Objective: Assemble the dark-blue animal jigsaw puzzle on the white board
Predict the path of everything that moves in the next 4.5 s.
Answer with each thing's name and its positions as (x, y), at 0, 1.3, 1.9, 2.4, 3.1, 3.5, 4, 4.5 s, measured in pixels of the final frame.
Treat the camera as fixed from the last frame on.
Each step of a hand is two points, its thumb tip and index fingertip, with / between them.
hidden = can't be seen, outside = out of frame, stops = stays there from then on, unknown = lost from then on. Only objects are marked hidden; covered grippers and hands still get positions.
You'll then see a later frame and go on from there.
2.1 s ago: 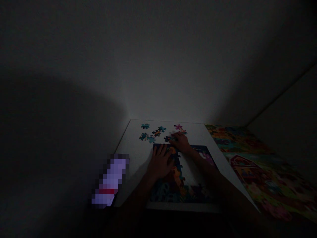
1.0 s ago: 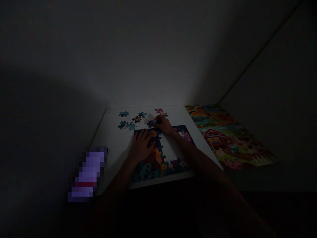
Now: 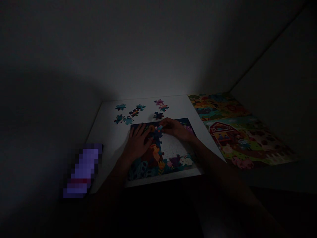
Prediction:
dark blue and teal puzzle piece: (159, 130) (182, 112) (179, 114) (179, 114) (175, 114) (179, 114) stops
left hand: (151, 138)/(151, 128) (145, 138)/(147, 130) (142, 139)/(145, 131) (145, 124)/(145, 119) (146, 122)/(146, 115) stops
right hand: (161, 131)/(160, 126) (185, 112)/(186, 108) (183, 114)/(181, 111) (180, 114)/(178, 113) (173, 114)/(171, 113) (157, 119)/(157, 113) (158, 118)/(160, 111) (159, 119)/(162, 114)

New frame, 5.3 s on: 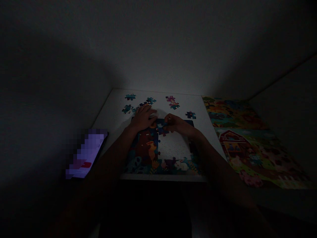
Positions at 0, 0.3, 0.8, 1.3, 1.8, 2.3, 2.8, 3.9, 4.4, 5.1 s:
navy and purple puzzle piece: (165, 127) (162, 133) (161, 143) (162, 147) (163, 150) (164, 140) (175, 118) (173, 116) stops
left hand: (155, 117)/(156, 112) (155, 117)/(156, 112) (156, 117)/(156, 112) (155, 117)/(156, 112) (155, 117)/(156, 112) (155, 117)/(156, 111) (155, 117)/(155, 112) (167, 131)/(167, 121) (163, 130)/(166, 119) (161, 128)/(167, 122)
right hand: (164, 129)/(165, 123) (164, 133)/(160, 127) (165, 145)/(158, 138) (167, 148)/(160, 143) (168, 151)/(160, 147) (165, 139)/(167, 135) (178, 117)/(180, 114) (174, 113)/(174, 112) (131, 113)/(133, 108) (127, 112)/(130, 106)

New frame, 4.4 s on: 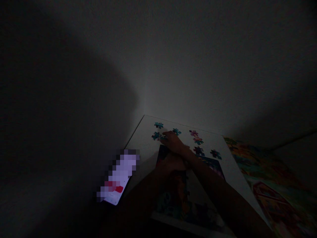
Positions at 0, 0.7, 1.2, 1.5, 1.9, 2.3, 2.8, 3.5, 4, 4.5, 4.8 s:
teal patterned puzzle piece: (156, 136) (156, 135) (185, 143) (202, 181) (198, 187) (195, 188) (193, 189) (191, 189) stops
left hand: (190, 164)/(192, 153) (187, 161)/(192, 155) (191, 162)/(194, 156) (192, 149)/(196, 151) (196, 219)/(204, 217) (189, 223)/(195, 214) (192, 222)/(197, 210) (196, 223)/(196, 207) (195, 223)/(197, 207) (196, 223)/(198, 207) (198, 214)/(197, 208)
right hand: (161, 140)/(162, 135) (157, 138)/(160, 133) (188, 146)/(193, 144) (207, 185)/(204, 173) (204, 190)/(199, 179) (201, 190)/(196, 182) (200, 193)/(194, 184) (199, 192)/(191, 182) (197, 192)/(191, 186) (195, 192)/(190, 191) (199, 185)/(194, 183)

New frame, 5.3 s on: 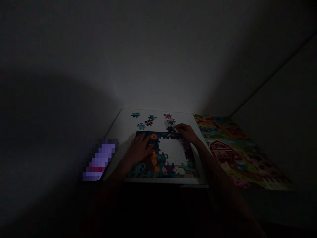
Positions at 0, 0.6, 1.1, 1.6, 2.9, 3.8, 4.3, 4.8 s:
navy and purple puzzle piece: (171, 129) (171, 129) (171, 129) (171, 129) (169, 133) (162, 144) stops
left hand: (151, 145)/(150, 137) (154, 139)/(152, 132) (153, 137)/(152, 132) (153, 137)/(152, 131) (153, 136)/(152, 132) (152, 137)/(153, 136) (157, 144)/(160, 139) (159, 152)/(161, 140)
right hand: (177, 129)/(174, 128) (180, 126)/(176, 124) (170, 129)/(169, 124) (170, 130)/(169, 125) (170, 133)/(169, 130) (163, 148)/(164, 144) (163, 149)/(163, 145) (163, 149)/(162, 146)

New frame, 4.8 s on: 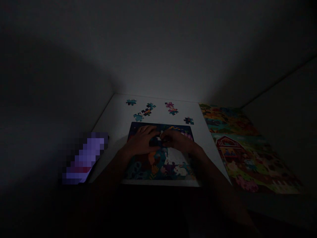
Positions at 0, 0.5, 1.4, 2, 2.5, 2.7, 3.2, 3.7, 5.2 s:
dark blue and teal puzzle piece: (189, 120) (189, 120) (189, 120) (188, 120) (188, 118) (186, 117) (186, 116) (181, 117) (184, 116)
left hand: (158, 148)/(160, 134) (158, 148)/(160, 135) (153, 131)/(154, 121) (137, 114)/(139, 107) (133, 116)/(140, 108) (136, 114)/(142, 109) (140, 115)/(143, 112) (141, 115)/(142, 114) (144, 116)/(145, 114)
right hand: (163, 145)/(161, 141) (162, 145)/(161, 142) (191, 121)/(190, 117) (188, 122)/(192, 119) (189, 121)/(193, 118) (188, 120)/(192, 118) (188, 118)/(191, 117) (185, 119)/(188, 118) (185, 118)/(185, 114)

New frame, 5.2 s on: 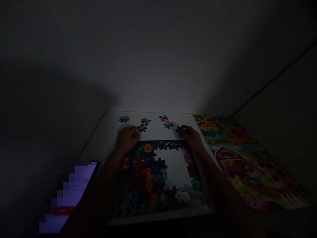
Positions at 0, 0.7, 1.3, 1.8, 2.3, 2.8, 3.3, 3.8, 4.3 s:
orange and navy puzzle piece: (142, 128) (142, 128) (142, 128) (142, 128) (144, 127) (148, 130) (158, 143) (161, 146) (160, 152)
left hand: (138, 134)/(140, 130) (137, 133)/(140, 130) (136, 134)/(136, 122) (135, 136)/(135, 123) (135, 134)/(138, 126) (137, 134)/(139, 128) (137, 133)/(139, 128) (137, 131)/(138, 125) (160, 182)/(161, 170)
right hand: (181, 132)/(181, 127) (180, 126)/(179, 123) (166, 126)/(170, 121) (141, 131)/(146, 126) (144, 130)/(149, 126) (150, 130)/(155, 127) (160, 145)/(161, 137) (162, 148)/(160, 141) (161, 151)/(159, 145)

